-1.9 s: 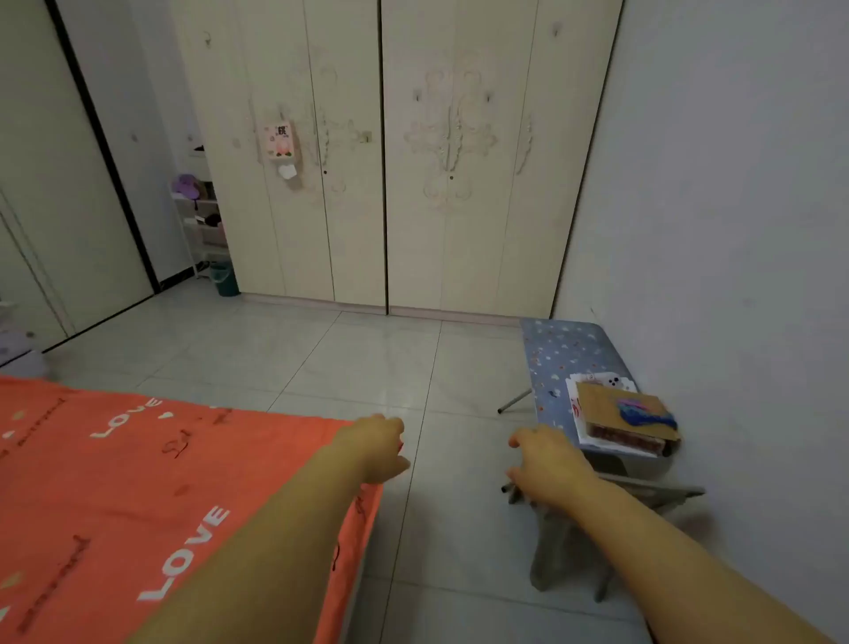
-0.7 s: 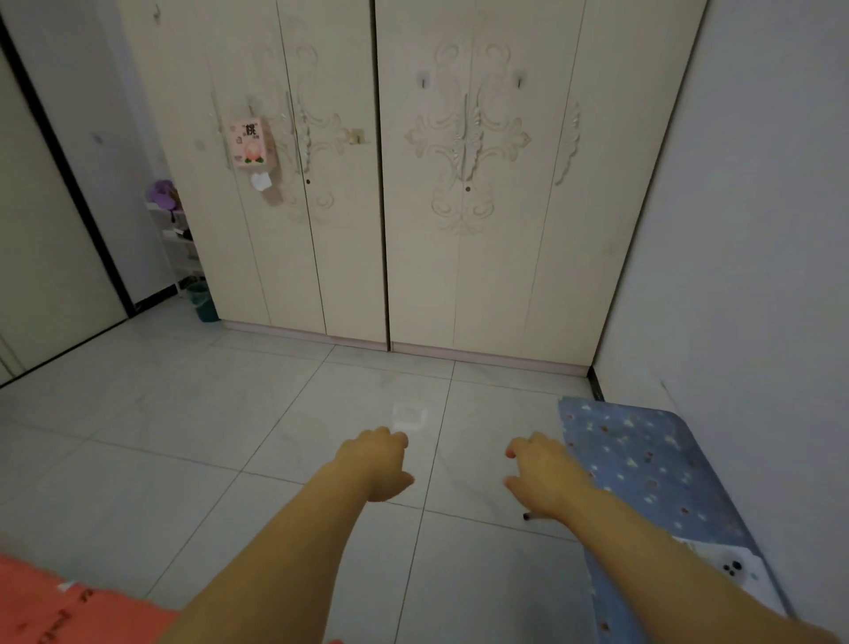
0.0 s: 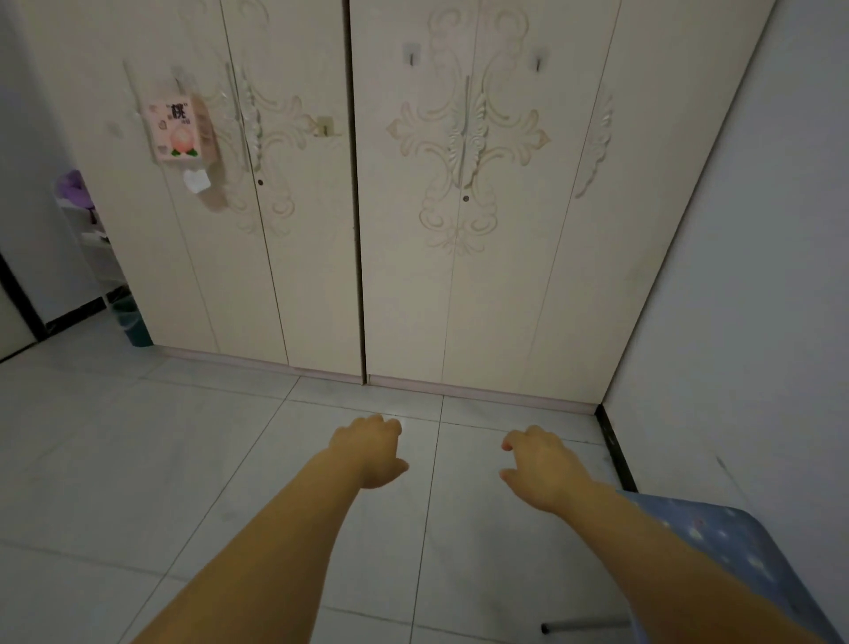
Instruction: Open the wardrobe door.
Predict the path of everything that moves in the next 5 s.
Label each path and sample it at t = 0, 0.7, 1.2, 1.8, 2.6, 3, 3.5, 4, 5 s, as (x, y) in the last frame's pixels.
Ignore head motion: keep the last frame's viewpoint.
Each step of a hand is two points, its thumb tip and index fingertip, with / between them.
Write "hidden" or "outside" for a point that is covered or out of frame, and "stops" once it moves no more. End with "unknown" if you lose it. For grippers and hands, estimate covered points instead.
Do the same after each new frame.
cream wardrobe door with keyhole: (528, 137) (528, 137) (528, 137) (528, 137) (516, 136) (509, 134) (505, 119) (533, 105) (621, 122)
left hand: (408, 457)/(397, 422) (419, 300)/(412, 289) (413, 253)/(410, 245) (429, 199)/(430, 190) (460, 137)/(461, 120) (457, 135)/(460, 118) (470, 120)/(475, 102) (511, 121)/(525, 102) (612, 166)/(617, 130)
right hand: (499, 464)/(504, 440) (468, 301)/(471, 295) (448, 258)/(453, 254) (455, 207)/(458, 202) (467, 132)/(486, 116) (468, 134)/(484, 118) (480, 137)/(493, 118) (532, 84)/(541, 62) (625, 116)/(634, 96)

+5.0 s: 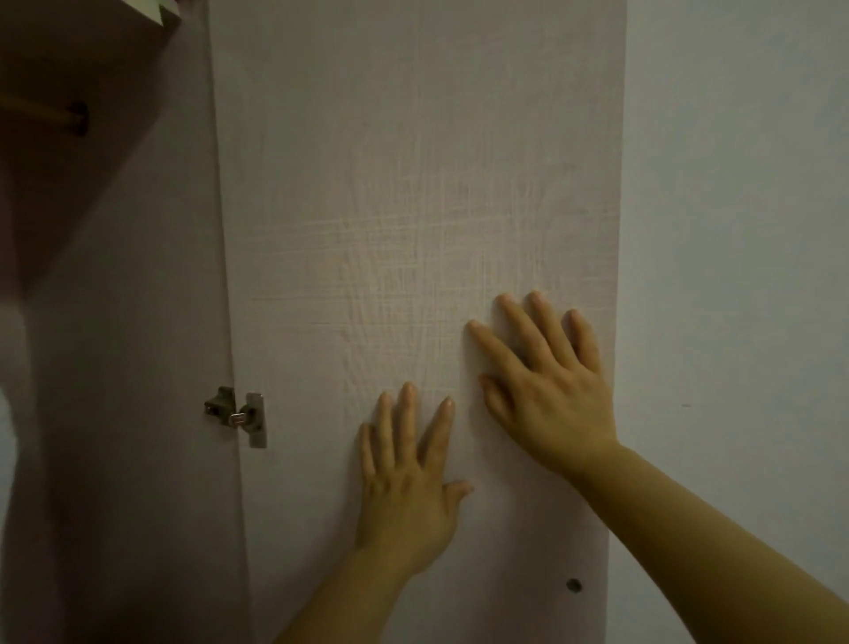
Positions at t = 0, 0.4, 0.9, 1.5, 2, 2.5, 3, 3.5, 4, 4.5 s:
cream wardrobe door with keyhole: (424, 372) (460, 382) (373, 392) hidden hidden hidden hidden hidden hidden hidden
left hand: (468, 481)/(440, 395) (449, 471)/(413, 403) outside/(29, 604) unknown
right hand: (487, 369)/(483, 319) (429, 376)/(414, 337) (198, 515)/(177, 471) outside outside unknown

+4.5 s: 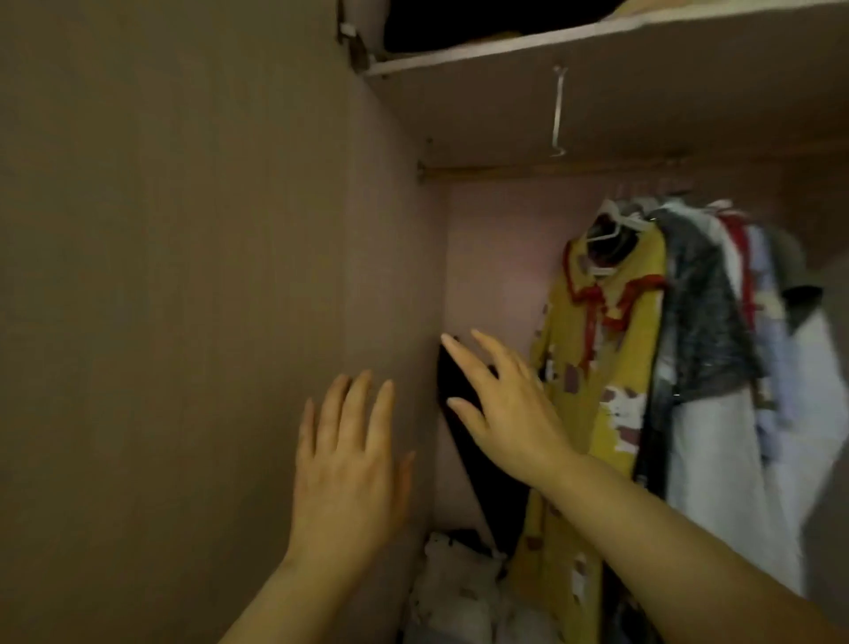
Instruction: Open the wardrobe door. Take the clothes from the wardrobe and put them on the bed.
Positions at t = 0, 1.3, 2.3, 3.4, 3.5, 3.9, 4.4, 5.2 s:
yellow mouse-print top on white hanger: (590, 412) (636, 338) (621, 326) (424, 600) outside hidden hidden hidden
left hand: (403, 453)/(379, 393) (610, 255)/(589, 224) (578, 214)/(562, 187) (276, 406)/(199, 318) (23, 492)/outside unknown
right hand: (447, 391)/(445, 328) (676, 250)/(693, 205) (630, 208)/(641, 178) (442, 363)/(439, 291) (335, 403)/(346, 299) unknown

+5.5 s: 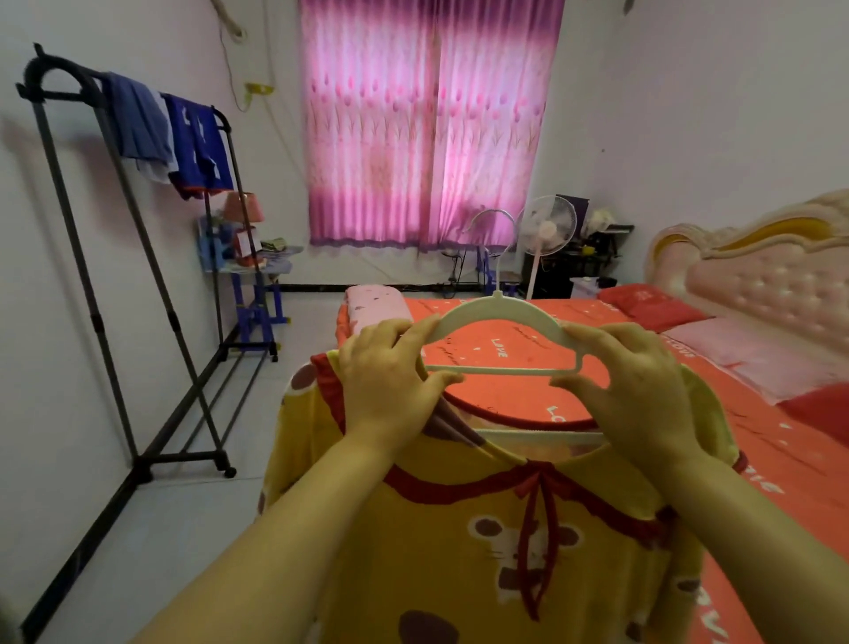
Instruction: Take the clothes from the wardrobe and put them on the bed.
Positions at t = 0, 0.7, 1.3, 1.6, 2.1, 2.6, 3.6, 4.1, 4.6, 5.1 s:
yellow mouse-print top on white hanger: (511, 558) (467, 508) (434, 566) (440, 570) (464, 550) stops
left hand: (457, 372)/(429, 318) (439, 356)/(428, 332) (410, 412)/(397, 394) (407, 431)/(394, 418) (283, 486)/(261, 466) unknown
right hand: (551, 377)/(567, 325) (481, 358)/(485, 336) (445, 423)/(447, 407) (438, 432)/(438, 417) (342, 469)/(338, 436) outside unknown

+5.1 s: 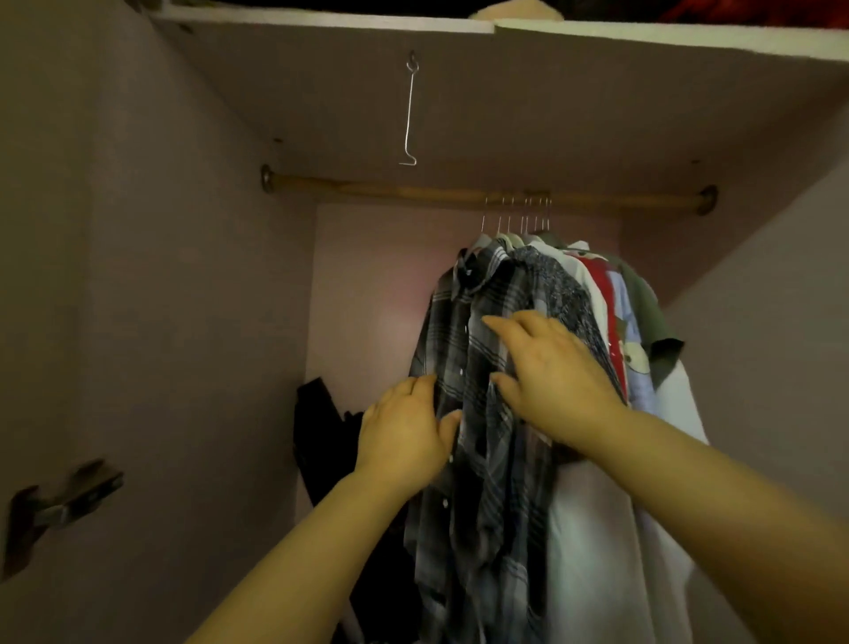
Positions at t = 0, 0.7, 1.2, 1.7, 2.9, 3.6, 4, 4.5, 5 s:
dark plaid shirt on gray hanger: (484, 438) (487, 370) (499, 361) (486, 345) outside hidden hidden hidden hidden
left hand: (462, 402)/(436, 361) (430, 321)/(416, 294) (440, 316)/(424, 290) (445, 274)/(427, 243) (87, 569)/(56, 513) unknown
right hand: (486, 367)/(482, 301) (465, 261)/(483, 221) (487, 269)/(507, 237) (486, 221)/(491, 204) (202, 507)/(200, 464) unknown

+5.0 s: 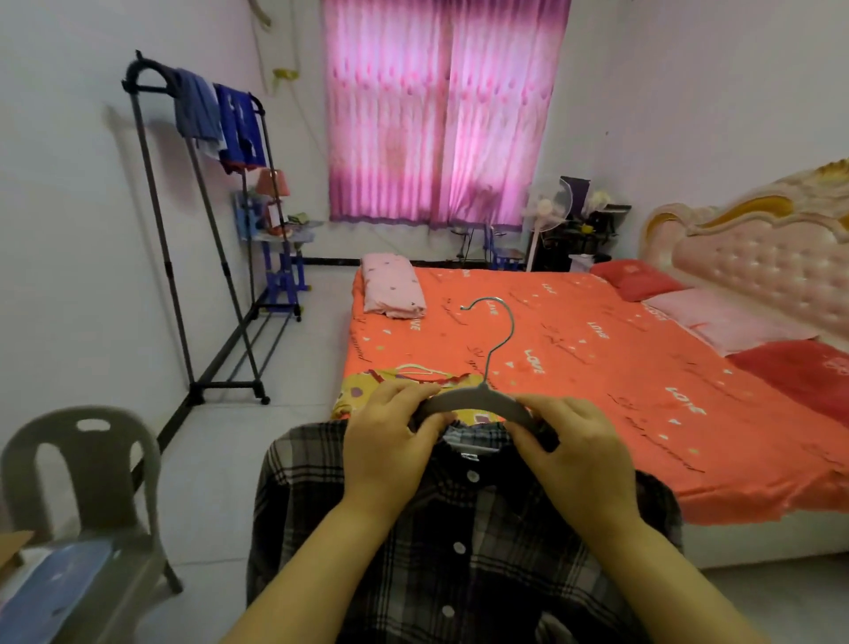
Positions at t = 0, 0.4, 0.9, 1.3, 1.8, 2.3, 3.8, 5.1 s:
dark plaid shirt on gray hanger: (464, 558) (462, 416) (427, 348) (427, 334) (419, 358) (417, 374) hidden hidden
left hand: (445, 410)/(437, 385) (446, 334)/(440, 322) (423, 296)/(419, 293) (417, 297)/(412, 293) (405, 327)/(397, 321) (400, 348)/(390, 343) unknown
right hand: (509, 423)/(516, 397) (485, 343)/(489, 324) (450, 304)/(451, 293) (439, 300)/(439, 294) (423, 332)/(425, 325) (420, 354)/(419, 348) unknown

